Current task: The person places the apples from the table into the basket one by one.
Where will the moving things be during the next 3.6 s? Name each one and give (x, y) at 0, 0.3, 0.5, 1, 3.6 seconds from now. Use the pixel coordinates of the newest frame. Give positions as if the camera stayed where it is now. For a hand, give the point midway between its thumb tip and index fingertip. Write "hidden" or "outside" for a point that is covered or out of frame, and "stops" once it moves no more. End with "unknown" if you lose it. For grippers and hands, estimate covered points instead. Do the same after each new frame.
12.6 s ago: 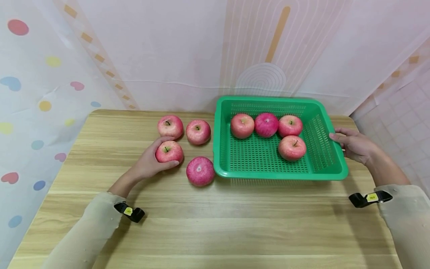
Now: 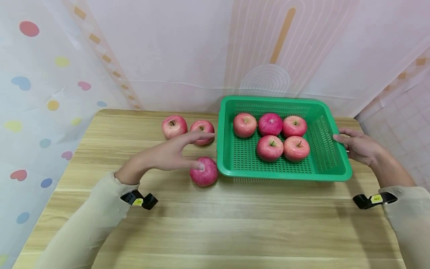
left hand: (200, 151) (198, 157) (199, 161) (203, 170) unknown

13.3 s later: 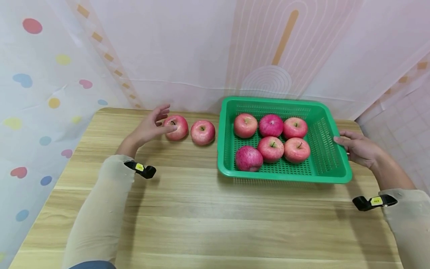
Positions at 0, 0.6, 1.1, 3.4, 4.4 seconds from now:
pink-red apple: (175, 128) (175, 126) (176, 126) (181, 104) (209, 99)
left hand: (164, 116) (171, 121) (173, 123) (180, 102) (207, 98)

